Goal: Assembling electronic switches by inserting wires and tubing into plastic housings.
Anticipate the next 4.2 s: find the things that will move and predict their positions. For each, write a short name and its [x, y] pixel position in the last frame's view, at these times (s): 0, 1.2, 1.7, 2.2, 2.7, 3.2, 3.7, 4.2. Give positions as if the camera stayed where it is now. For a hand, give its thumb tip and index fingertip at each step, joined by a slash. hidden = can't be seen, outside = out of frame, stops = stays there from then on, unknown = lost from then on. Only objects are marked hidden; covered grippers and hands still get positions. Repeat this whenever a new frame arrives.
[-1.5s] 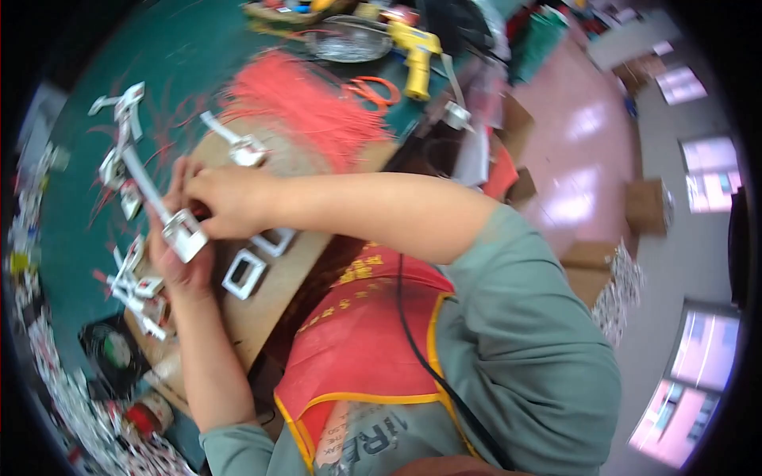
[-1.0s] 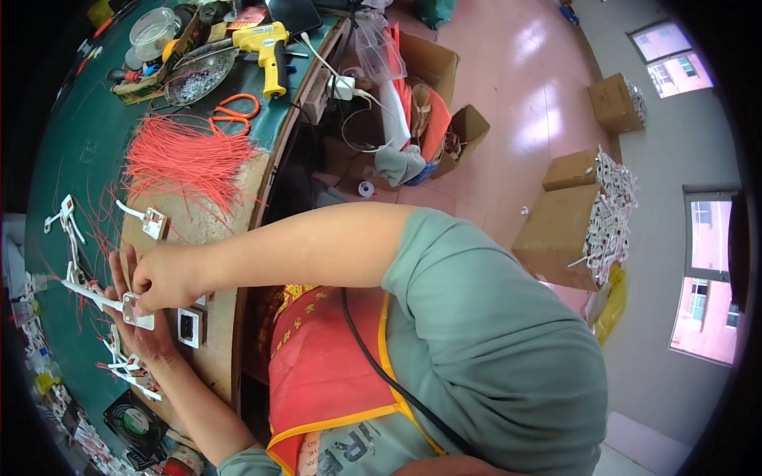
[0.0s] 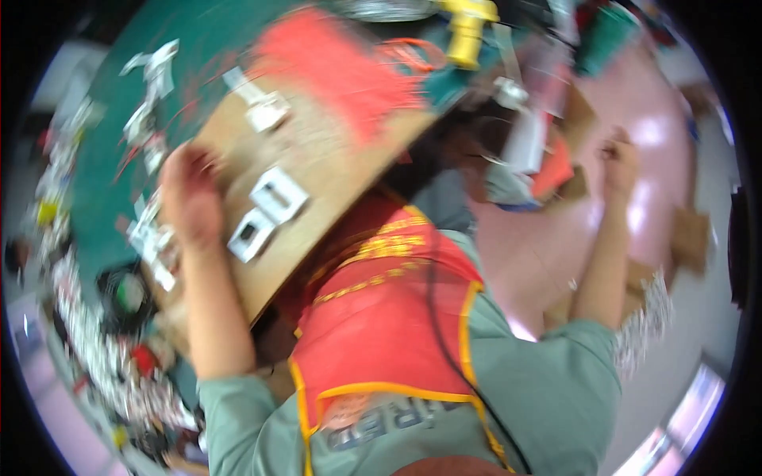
white plastic housing with wired tube: [257, 101] [225, 113] [206, 141] [199, 149] [194, 153] [194, 153] [191, 157] [189, 161]
red and black rocker switch: hidden hidden [248, 162] [210, 150] [204, 156] [217, 155] stops
left hand: [172, 166]/[189, 148] [211, 105]/[225, 97] [192, 157]/[197, 132] [201, 156]/[207, 135] [203, 155]/[207, 139] [211, 153]/[215, 136] stops
right hand: [611, 140]/[610, 124] [459, 391]/[443, 361] [254, 178]/[226, 151] [233, 153]/[215, 133] [235, 149]/[219, 136] [239, 155]/[233, 140] [239, 143]/[239, 125] [232, 139]/[245, 132]

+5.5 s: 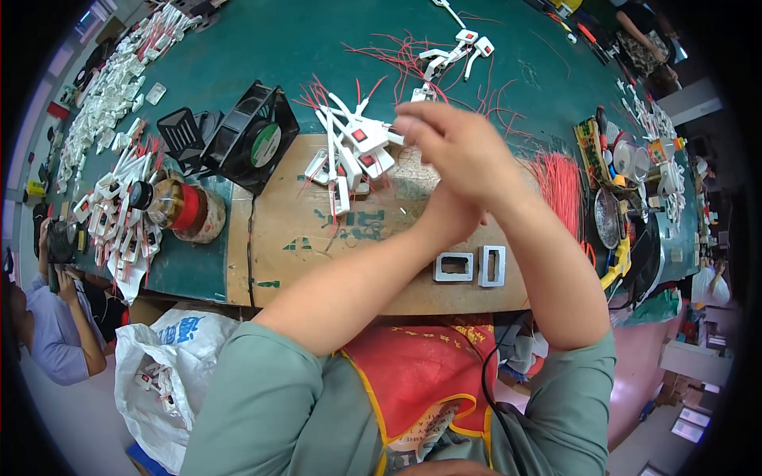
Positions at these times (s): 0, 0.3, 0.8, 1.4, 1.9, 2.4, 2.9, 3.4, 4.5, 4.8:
white switch housing with tube: hidden hidden hidden hidden hidden [441, 77] [493, 119] [483, 192] [490, 193] [464, 190]
left hand: [484, 169]/[489, 162] [500, 197]/[497, 195] [497, 231]/[502, 196] [504, 208]/[502, 199] [499, 197]/[499, 191] [502, 196]/[501, 191] [466, 147]/[470, 145] [460, 135]/[474, 151] [480, 147]/[483, 155] [448, 132]/[468, 133]
right hand: [405, 132]/[405, 117] [400, 101]/[401, 93] [346, 160]/[366, 157] [476, 110]/[507, 123] [455, 88]/[464, 103] [445, 71]/[446, 82] [504, 145]/[493, 142] [487, 211]/[482, 209] [488, 208]/[489, 212] [509, 216]/[512, 187]

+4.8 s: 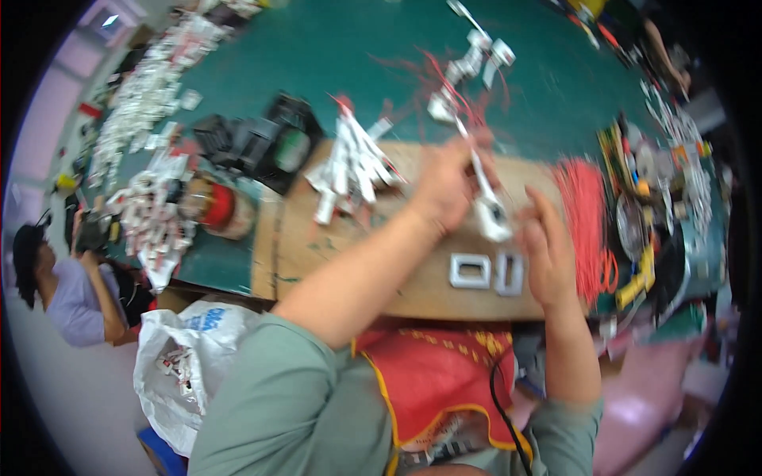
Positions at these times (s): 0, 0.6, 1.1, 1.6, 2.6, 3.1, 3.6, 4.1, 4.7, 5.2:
white switch housing with tube: [487, 196] [475, 207] [475, 208] [475, 210] [478, 209] [491, 215] stops
pair of thin red wires: hidden hidden hidden [611, 207] [514, 212] [574, 132] [555, 105] [549, 107] [544, 102] [535, 103]
left hand: [471, 138]/[491, 139] [474, 132]/[503, 150] [488, 139]/[504, 159] [490, 143]/[501, 159] [503, 160]/[506, 172] [522, 188]/[527, 197] [527, 199]/[529, 204] stops
right hand: [529, 222]/[534, 194] [593, 247]/[597, 245] [583, 234]/[593, 241] [607, 215]/[604, 223] [520, 221]/[515, 223] [569, 148]/[557, 147] [550, 122]/[539, 120] [544, 122]/[538, 122] [539, 124]/[536, 122] [532, 123]/[532, 120]

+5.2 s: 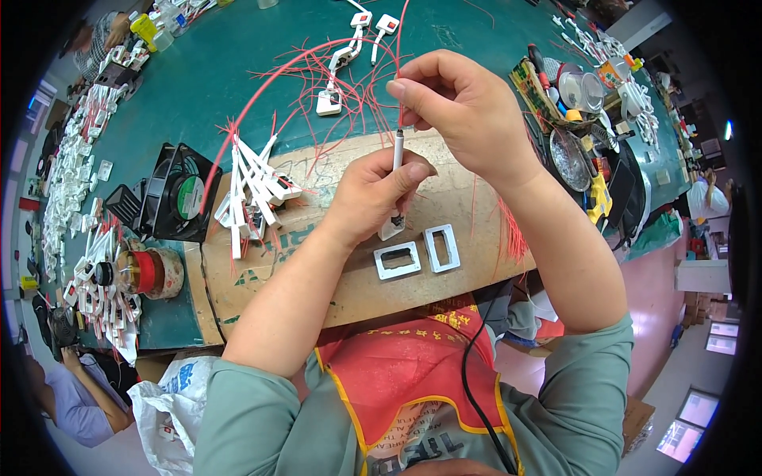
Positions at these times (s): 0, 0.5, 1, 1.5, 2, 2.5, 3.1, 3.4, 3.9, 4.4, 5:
white switch housing with tube: [395, 196] [394, 194] [402, 194] [402, 193] [396, 193] [395, 196] [391, 196] [391, 198] [390, 198] [371, 182] [264, 187]
pair of thin red wires: [398, 65] [396, 72] [418, 87] [407, 91] [403, 64] hidden hidden hidden [391, 208] [360, 165] [248, 167]
left hand: [422, 167]/[430, 175] [423, 167]/[430, 173] [436, 167]/[440, 175] [437, 167]/[441, 174] [427, 165]/[433, 173] [425, 162]/[433, 167] [415, 158]/[425, 163] [417, 157]/[426, 164] [410, 149]/[422, 157] [332, 114]/[372, 119] [344, 139]/[389, 133]
right hand: [397, 88]/[402, 85] [400, 94]/[404, 90] [417, 125]/[415, 127] [410, 123]/[405, 124] [415, 96]/[404, 104] [404, 93]/[408, 102] [393, 107]/[391, 118] [391, 112]/[393, 125] [379, 111]/[380, 115] [401, 196]/[401, 204] [302, 175]/[315, 180]

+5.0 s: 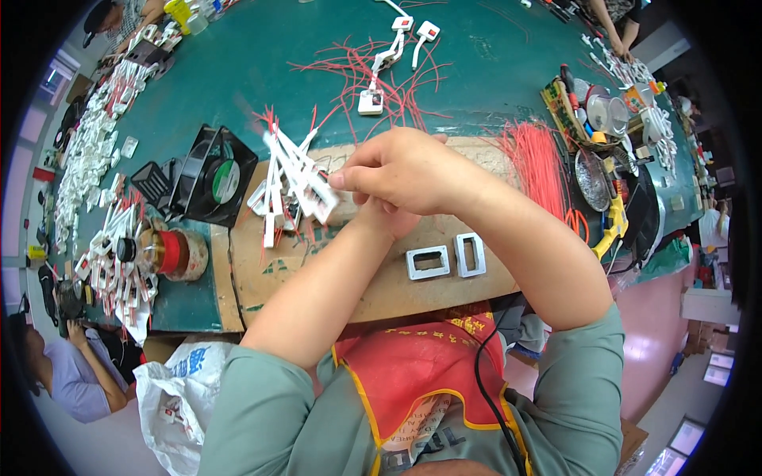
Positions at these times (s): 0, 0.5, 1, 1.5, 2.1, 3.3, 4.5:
white switch housing with tube: [423, 39] [423, 39] [440, 41] [473, 125] [474, 164] [452, 164] [418, 150]
left hand: [386, 140]/[429, 139] [457, 165]/[468, 176] [452, 162]/[462, 169] [443, 151]/[429, 130] [420, 138]/[416, 128] [452, 159]/[461, 171] [407, 128]/[434, 135]
right hand: [346, 171]/[356, 177] [409, 71]/[424, 72] [491, 39]/[491, 52] [552, 110]/[541, 115] [520, 101]/[506, 102] [460, 125]/[458, 131] [478, 149]/[475, 141]

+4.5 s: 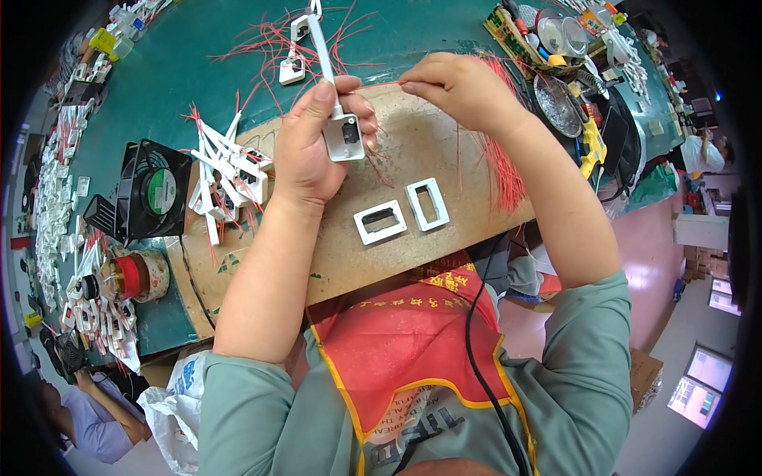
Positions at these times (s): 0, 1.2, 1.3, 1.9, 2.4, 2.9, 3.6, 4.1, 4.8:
white switch housing with tube: [335, 105] [355, 114] [357, 114] [392, 123] stops
pair of thin red wires: hidden [458, 134] [458, 134] [493, 6] [493, 2] [488, 4] outside [438, 14] [428, 42]
left hand: [317, 85]/[352, 84] [349, 95]/[372, 97] [352, 95]/[375, 97] [394, 125]/[405, 129] stops
right hand: [412, 89]/[408, 83] [468, 134]/[479, 132] [470, 137]/[481, 134] outside outside outside outside/[454, 4] [433, 24]/[428, 29] [433, 45]/[428, 52]

